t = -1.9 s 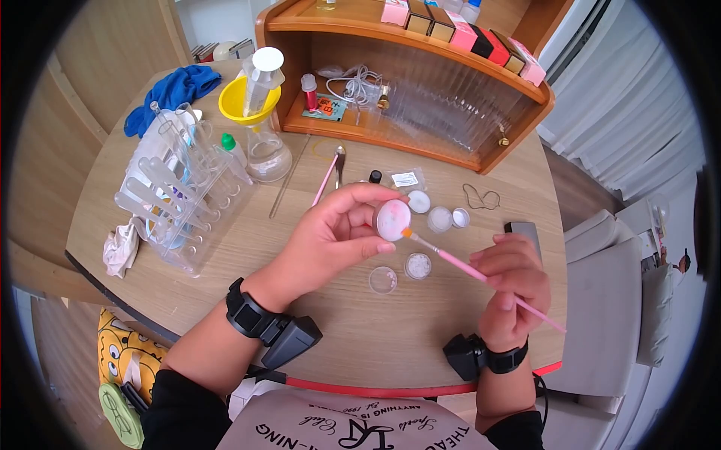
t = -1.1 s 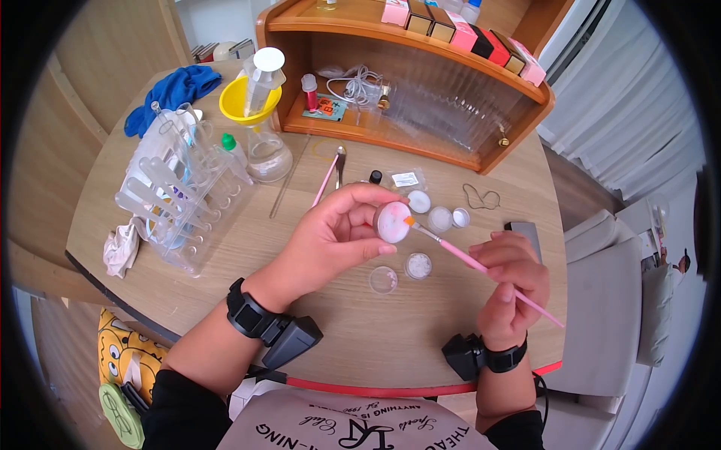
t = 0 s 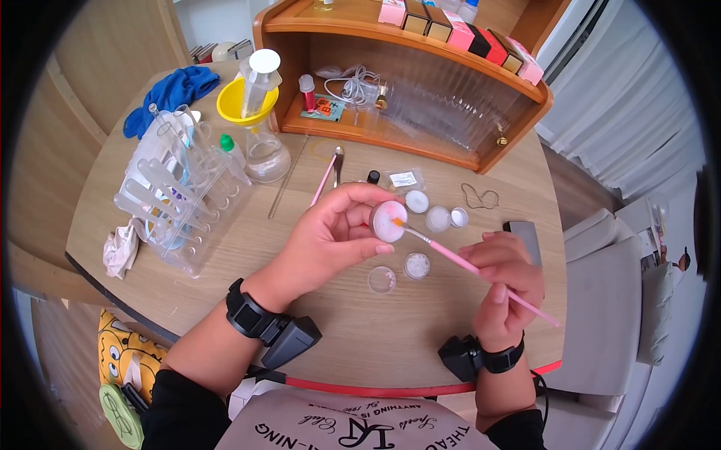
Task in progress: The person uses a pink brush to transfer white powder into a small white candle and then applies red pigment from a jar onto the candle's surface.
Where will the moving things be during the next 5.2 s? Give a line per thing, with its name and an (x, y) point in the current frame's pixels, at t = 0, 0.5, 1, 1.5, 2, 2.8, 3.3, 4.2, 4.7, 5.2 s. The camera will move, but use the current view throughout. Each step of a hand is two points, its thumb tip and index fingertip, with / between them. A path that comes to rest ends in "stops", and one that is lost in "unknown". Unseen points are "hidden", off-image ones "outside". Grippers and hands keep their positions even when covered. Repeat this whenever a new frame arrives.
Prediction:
pink paintbrush: (474, 270) (473, 276) (480, 270) (484, 264) (457, 281) (504, 252) (504, 246) (482, 265) (484, 266) (478, 270)
small white-pink candle: (389, 220) (390, 222) (391, 217) (383, 212) (378, 243) (351, 202) (371, 196) (379, 237) stops
left hand: (388, 254)/(393, 197) (389, 255)/(393, 197) (385, 246)/(389, 191) (368, 212)/(393, 194) (364, 203)/(398, 243) (333, 172)/(371, 187) (341, 170)/(386, 183) (352, 189)/(396, 231) (354, 190)/(398, 235) (354, 193)/(398, 237)
right hand: (494, 283)/(488, 275) (491, 290)/(484, 279) (504, 282)/(497, 272) (502, 279)/(498, 269) (474, 293)/(468, 283) (533, 278)/(526, 262) (533, 268)/(523, 252) (500, 278)/(492, 269) stops

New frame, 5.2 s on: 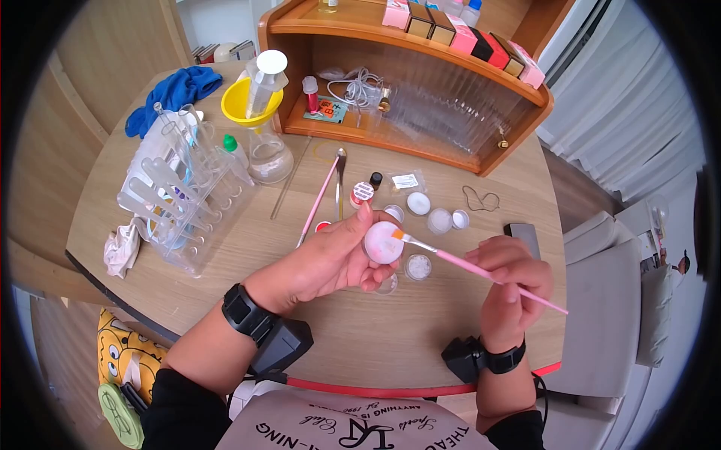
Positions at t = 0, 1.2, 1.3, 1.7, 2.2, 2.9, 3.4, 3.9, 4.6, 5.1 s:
pink paintbrush: (480, 271) (479, 271) (482, 276) (482, 265) (483, 272) (535, 234) (524, 220) (518, 220) (525, 222) (535, 224)
small white-pink candle: (383, 242) (382, 239) (382, 234) (388, 228) (389, 225) (386, 220) (376, 224) (392, 241) (400, 247) (399, 249)
left hand: (358, 194)/(400, 238) (357, 197)/(399, 232) (358, 197)/(400, 228) (365, 213)/(393, 210) (380, 236)/(395, 200) (390, 249)/(396, 197) (388, 248)/(399, 214) (396, 265)/(407, 222) (406, 270)/(424, 249) (407, 268)/(421, 249)
right hand: (505, 282)/(497, 272) (504, 281)/(494, 274) (503, 282)/(493, 276) (508, 276)/(500, 267) (505, 281)/(496, 272) (567, 239)/(544, 237) (537, 225)/(529, 218) (531, 225)/(523, 218) (536, 220)/(529, 218) (541, 222)/(537, 220)

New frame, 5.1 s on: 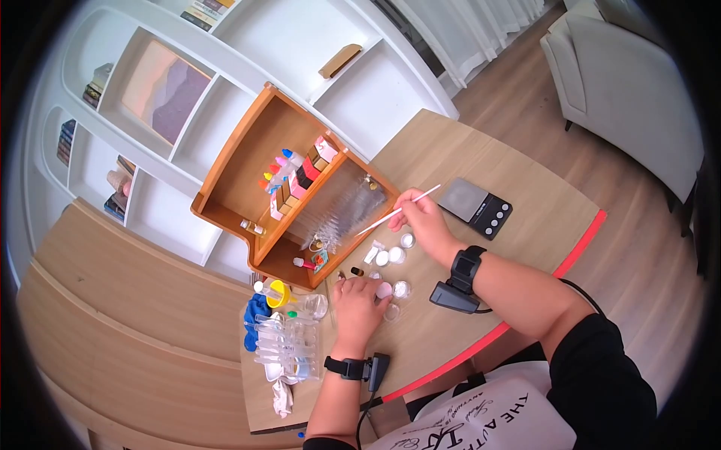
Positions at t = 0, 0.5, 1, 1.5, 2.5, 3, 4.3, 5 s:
pink paintbrush: (398, 210) (400, 199) (395, 204) (383, 224) (368, 301) (369, 303) (386, 179) (378, 223)
left hand: (386, 297)/(379, 283) (366, 299)/(359, 292) (347, 327)/(335, 321) (354, 321)/(345, 312) (356, 326)/(348, 314) (355, 326)/(347, 314) (342, 317)/(334, 310) (392, 322)/(375, 309)
right hand: (401, 203)/(397, 207) (404, 197)/(397, 199) (397, 203)/(395, 200) (386, 220)/(383, 220) (376, 300)/(363, 302) (379, 301)/(364, 304) (401, 183)/(391, 183) (382, 214)/(379, 217)

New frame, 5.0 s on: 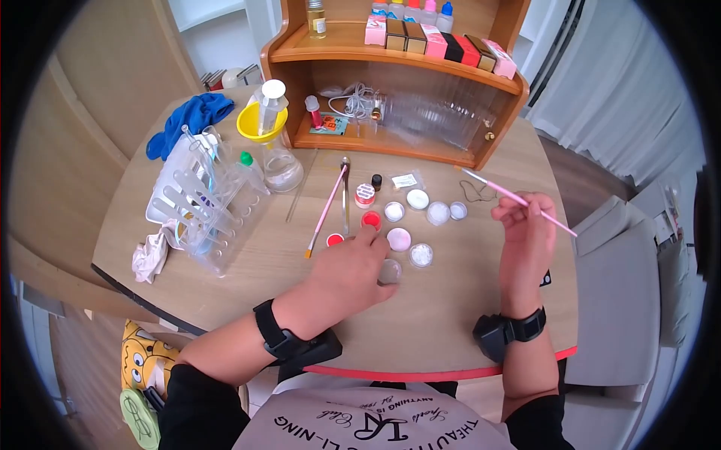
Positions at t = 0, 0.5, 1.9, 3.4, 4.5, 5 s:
pink paintbrush: (518, 200) (474, 232) (454, 238) (455, 238) (439, 260) (445, 257)
left hand: (389, 288)/(380, 256) (378, 284)/(378, 256) (391, 289)/(401, 251) stops
right hand: (536, 202)/(524, 196) (485, 234)/(482, 230) (449, 241)/(444, 234) (449, 242)/(445, 236) (440, 265)/(431, 254) (441, 261)/(433, 250)

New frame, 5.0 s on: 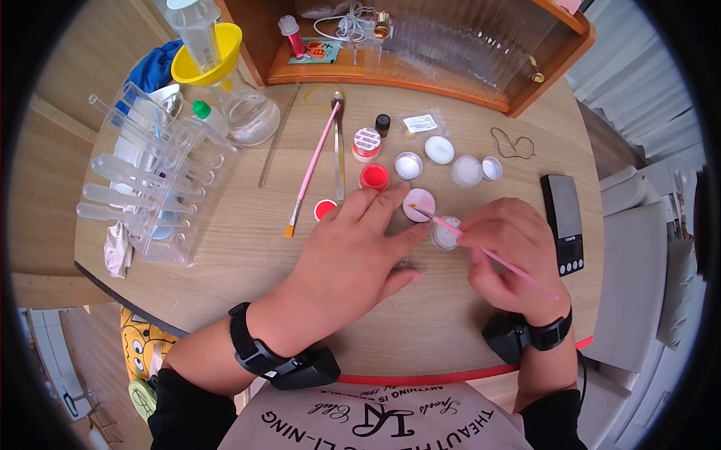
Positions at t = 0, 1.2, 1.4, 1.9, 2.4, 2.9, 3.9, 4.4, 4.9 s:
pink paintbrush: (484, 250) (484, 250) (489, 249) (529, 240) (546, 232) (539, 199) (527, 221) (529, 226) (525, 229)
small white-pink candle: (419, 205) (419, 205) (419, 205) (424, 210) (423, 204) (428, 194) (429, 206) (432, 211) (432, 211)
left hand: (409, 278)/(427, 229) (410, 278)/(424, 231) (410, 272)/(418, 224) (419, 236)/(422, 185) (424, 226)/(433, 174) (426, 223)/(421, 159) (428, 231)/(431, 185) (428, 237)/(432, 189) (429, 237)/(432, 190)
right hand: (477, 251)/(471, 241) (479, 254)/(473, 245) (487, 254)/(481, 247) (513, 243)/(516, 239) (530, 232)/(535, 223) (587, 178)/(554, 182) (515, 219)/(509, 212) (511, 220)/(504, 217) (505, 227)/(499, 221)

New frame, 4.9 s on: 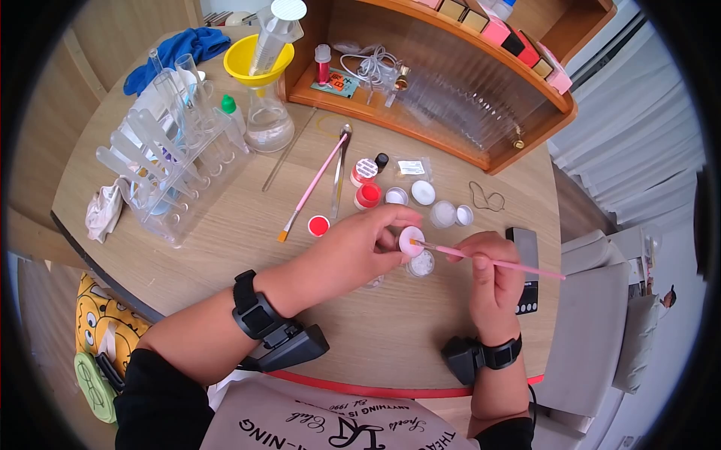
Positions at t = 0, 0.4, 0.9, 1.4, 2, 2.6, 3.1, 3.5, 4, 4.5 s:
pink paintbrush: (488, 260) (487, 260) (488, 266) (486, 268) (490, 264) (494, 269) (489, 275) (497, 268) (496, 269) (508, 265)
right hand: (472, 257)/(467, 252) (481, 254)/(474, 248) (475, 256)/(468, 257) (473, 259)/(466, 258) (476, 258)/(468, 257) (480, 260)/(476, 258) (477, 262)/(471, 260) (479, 258)/(474, 257) (477, 260)/(475, 257) (493, 258)/(488, 257)

